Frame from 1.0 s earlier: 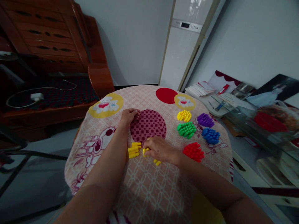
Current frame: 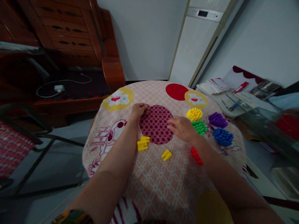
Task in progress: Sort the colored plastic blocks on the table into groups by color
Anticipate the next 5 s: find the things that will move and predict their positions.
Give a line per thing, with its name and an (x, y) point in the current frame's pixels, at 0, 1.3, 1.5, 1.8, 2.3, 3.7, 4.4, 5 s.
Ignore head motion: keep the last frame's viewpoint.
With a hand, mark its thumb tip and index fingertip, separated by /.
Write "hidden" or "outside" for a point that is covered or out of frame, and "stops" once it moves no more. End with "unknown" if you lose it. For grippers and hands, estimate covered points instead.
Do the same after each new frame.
yellow plastic block: (142, 146) (191, 105) (190, 108) hidden hidden hidden hidden hidden
yellow plastic block: (145, 140) (145, 140) (145, 140) (145, 140) (145, 140) (145, 140) (164, 128) (205, 116)
right hand: (168, 127)/(169, 127) (194, 105)/(189, 104) (194, 107)/(188, 106) (183, 112)/(178, 112) (168, 161)/(166, 157) (186, 117)/(183, 115) (168, 131)/(164, 130) (207, 117)/(204, 117)

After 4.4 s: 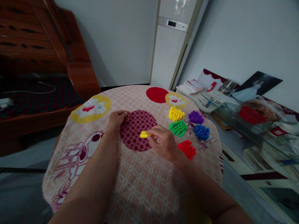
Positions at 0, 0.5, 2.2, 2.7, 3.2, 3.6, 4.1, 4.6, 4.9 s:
yellow plastic block: (144, 134) (185, 116) hidden hidden hidden hidden hidden hidden hidden
bunch of red blocks: (187, 149) (187, 149) (187, 149) (187, 149) (187, 149) (163, 159) (160, 157) stops
bunch of green blocks: (178, 128) (178, 128) (178, 128) (178, 128) (178, 128) (154, 131) (129, 137) stops
bunch of blue blocks: (201, 132) (201, 132) (201, 132) (201, 132) (201, 132) (164, 131) (149, 146) stops
bunch of yellow blocks: (176, 114) (176, 114) (176, 114) (176, 114) (176, 114) (176, 114) (176, 114) (158, 115) (146, 130)
bunch of purple blocks: (196, 117) (196, 117) (196, 117) (196, 117) (196, 117) (196, 117) (196, 117) (169, 118) (146, 121)
right hand: (150, 137)/(145, 137) (187, 116)/(185, 116) (152, 186)/(150, 188) (201, 158)/(198, 147) (206, 123)/(203, 121) (160, 116)/(159, 113) (206, 111)/(206, 110) (165, 111)/(163, 110) (141, 122)/(137, 114)

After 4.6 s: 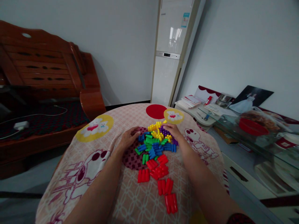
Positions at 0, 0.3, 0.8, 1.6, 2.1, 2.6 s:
bunch of red blocks: (160, 175) (160, 175) (160, 180) (138, 166) stops
bunch of yellow blocks: (157, 131) (145, 147) (143, 136) stops
bunch of purple blocks: (167, 134) (145, 137) (146, 133) stops
left hand: (140, 131)/(140, 127) (137, 129)/(139, 126) (129, 125)/(133, 128) (142, 136)/(141, 132) (141, 136)/(141, 130) (130, 132)/(131, 129)
right hand: (163, 127)/(162, 126) (140, 139)/(136, 131) outside/(165, 178) (166, 137)/(164, 131) unknown

